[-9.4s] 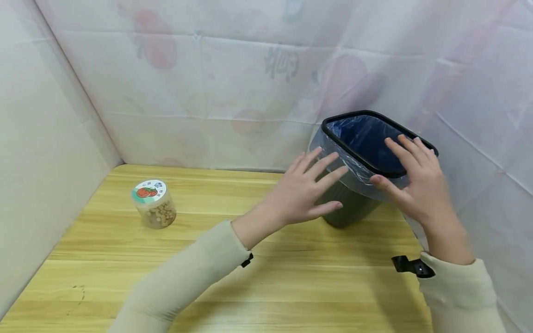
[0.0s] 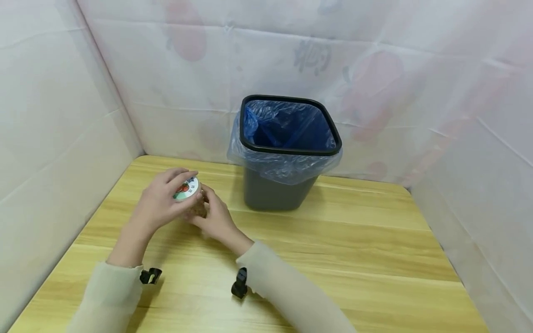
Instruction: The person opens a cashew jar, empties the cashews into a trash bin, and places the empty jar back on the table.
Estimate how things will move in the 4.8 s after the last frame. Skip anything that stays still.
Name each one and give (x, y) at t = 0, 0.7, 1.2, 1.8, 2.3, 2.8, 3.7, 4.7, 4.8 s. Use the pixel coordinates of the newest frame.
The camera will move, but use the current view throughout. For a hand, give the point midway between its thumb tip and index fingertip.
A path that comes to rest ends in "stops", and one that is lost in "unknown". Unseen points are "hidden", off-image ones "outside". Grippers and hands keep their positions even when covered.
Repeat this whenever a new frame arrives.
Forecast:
clear plastic cashew jar: (195, 205) (257, 223) (278, 230) (289, 237) (289, 243) (282, 234) (277, 228) (283, 231) (283, 230)
round jar lid with white and green label: (187, 189) (243, 209) (266, 216) (268, 227) (267, 229) (262, 221) (254, 214) (256, 220) (256, 220)
left hand: (205, 186) (265, 210) (290, 218) (296, 231) (294, 235) (287, 227) (279, 214) (277, 228) (278, 226)
right hand: (196, 198) (252, 219) (267, 226) (275, 239) (281, 236) (274, 234) (264, 226) (278, 230) (279, 229)

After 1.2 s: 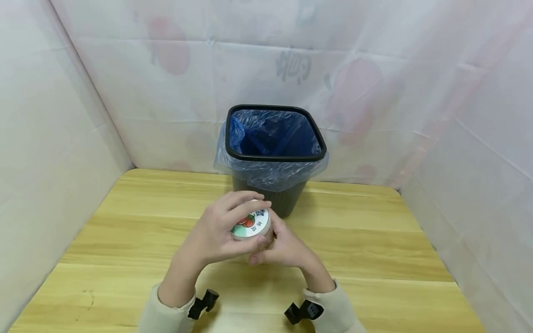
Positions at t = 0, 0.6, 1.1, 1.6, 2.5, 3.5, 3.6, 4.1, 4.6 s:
clear plastic cashew jar: (264, 237) (275, 243) (274, 250) (268, 241) (262, 235) (268, 237) stops
round jar lid with white and green label: (251, 223) (252, 234) (250, 236) (245, 228) (237, 222) (239, 228) stops
left hand: (275, 224) (281, 237) (278, 241) (271, 233) (264, 220) (262, 235) stops
right hand: (255, 234) (262, 247) (268, 243) (261, 241) (251, 233) (265, 236) (266, 236) stops

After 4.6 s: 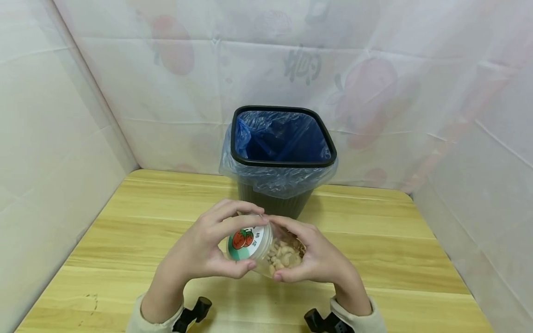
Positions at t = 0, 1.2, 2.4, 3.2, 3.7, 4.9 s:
clear plastic cashew jar: (278, 252) (274, 244) (275, 245) (276, 242) (278, 246) (273, 241)
round jar lid with white and green label: (247, 240) (244, 232) (246, 234) (245, 230) (246, 236) (241, 228)
left hand: (270, 244) (269, 230) (269, 240) (270, 233) (272, 242) (268, 227)

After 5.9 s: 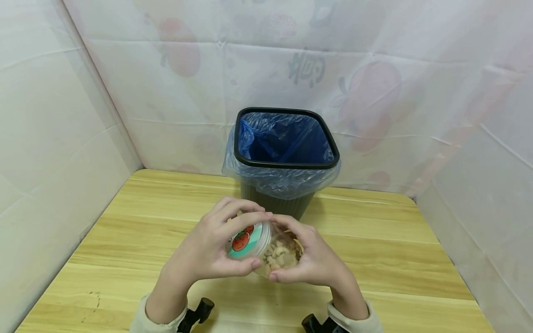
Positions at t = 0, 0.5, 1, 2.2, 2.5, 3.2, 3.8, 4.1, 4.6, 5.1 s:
clear plastic cashew jar: (278, 248) (275, 241) (276, 242) (275, 243) (273, 241) (278, 251) (276, 245) (273, 241) (273, 238) (277, 244)
round jar lid with white and green label: (247, 239) (245, 230) (247, 231) (246, 232) (243, 228) (246, 239) (245, 233) (243, 229) (243, 226) (245, 233)
left hand: (275, 240) (273, 228) (274, 232) (272, 229) (271, 225) (275, 242) (274, 233) (271, 225) (271, 222) (274, 235)
right hand: (274, 246) (273, 241) (274, 242) (271, 244) (269, 241) (275, 247) (273, 243) (270, 240) (269, 236) (274, 242)

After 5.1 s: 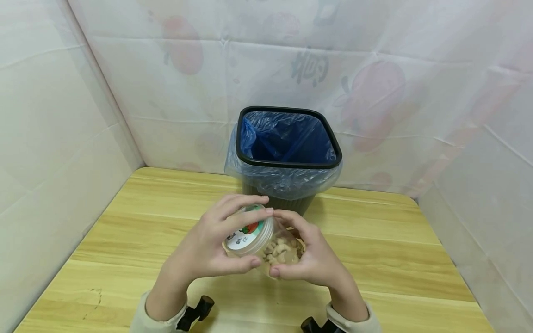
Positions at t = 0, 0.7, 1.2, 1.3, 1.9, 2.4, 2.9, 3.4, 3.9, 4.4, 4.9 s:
clear plastic cashew jar: (279, 244) (275, 241) (274, 236) stops
round jar lid with white and green label: (247, 232) (243, 228) (236, 223) (232, 221) (216, 199) (214, 199) (212, 203) (211, 208) (211, 216) (211, 220) (210, 223)
left hand: (276, 235) (272, 227) (264, 220) (261, 216) (239, 194) (235, 195) (231, 200) (229, 207) (228, 217) (227, 223) (227, 227)

